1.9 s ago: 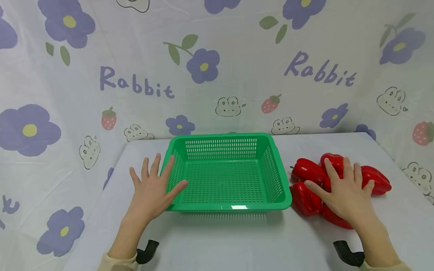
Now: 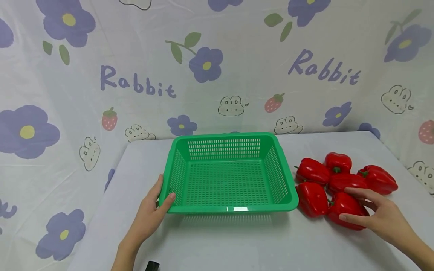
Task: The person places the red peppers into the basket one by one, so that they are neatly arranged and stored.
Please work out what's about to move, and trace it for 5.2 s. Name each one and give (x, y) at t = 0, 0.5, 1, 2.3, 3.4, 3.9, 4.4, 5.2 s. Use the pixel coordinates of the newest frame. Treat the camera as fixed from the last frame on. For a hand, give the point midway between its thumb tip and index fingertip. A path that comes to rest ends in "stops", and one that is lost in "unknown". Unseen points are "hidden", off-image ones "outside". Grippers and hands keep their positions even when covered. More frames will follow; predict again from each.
red bell pepper: (347, 211) (348, 212) (350, 208) (294, 169) (218, 148) (202, 149) (198, 152) (194, 160)
right hand: (334, 196) (336, 198) (339, 193) (294, 156) (225, 138) (210, 140) (206, 145) (202, 154)

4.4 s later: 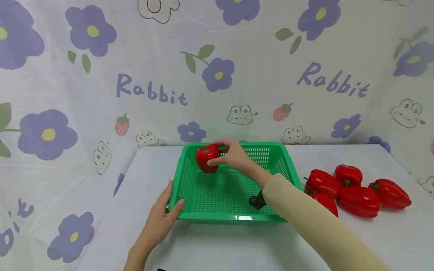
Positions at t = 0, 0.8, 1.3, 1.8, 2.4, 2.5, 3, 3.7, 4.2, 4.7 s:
red bell pepper: (207, 158) (202, 166) stops
right hand: (215, 151) (210, 161) (209, 159) (212, 152) (233, 142) (241, 142) (312, 157) (332, 184) (330, 187) (327, 190)

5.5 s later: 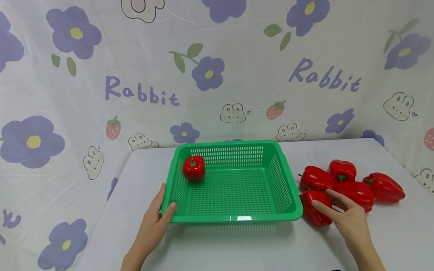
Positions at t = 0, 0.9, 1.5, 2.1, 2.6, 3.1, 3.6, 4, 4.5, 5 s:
red bell pepper: (317, 209) (316, 209) (317, 207) (318, 203) (321, 200) (322, 199) (323, 197) (324, 195) (325, 192) (319, 187)
right hand: (316, 189) (313, 191) (314, 190) (319, 186) (322, 185) (323, 183) (325, 182) (326, 181) (327, 178) (321, 176)

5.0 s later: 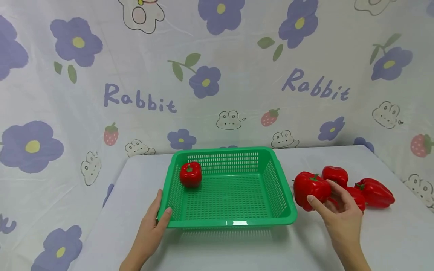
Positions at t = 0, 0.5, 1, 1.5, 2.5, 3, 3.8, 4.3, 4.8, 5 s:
red bell pepper: (312, 190) (305, 180) (264, 171) (239, 163) (220, 154) (218, 162) (214, 171) stops
right hand: (314, 180) (309, 171) (270, 163) (246, 156) (227, 148) (224, 157) (221, 165) stops

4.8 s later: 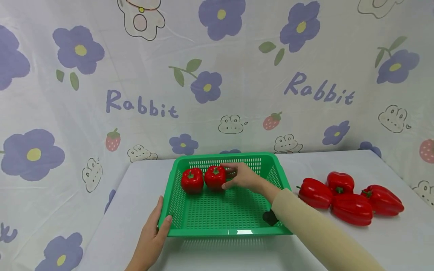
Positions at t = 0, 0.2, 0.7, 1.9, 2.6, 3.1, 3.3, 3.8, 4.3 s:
right hand: (224, 172) (224, 172) (225, 170) (272, 153) (319, 174) (356, 188) (357, 191) (353, 194) (351, 198)

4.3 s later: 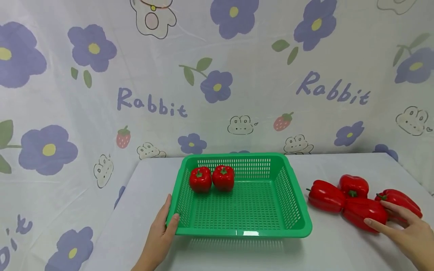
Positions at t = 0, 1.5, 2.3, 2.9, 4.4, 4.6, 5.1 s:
red bell pepper: (365, 215) (365, 215) (371, 212) (372, 211) (371, 207) (371, 207) (353, 205)
right hand: (365, 202) (366, 201) (371, 196) (371, 195) (367, 192) (367, 191) (347, 189)

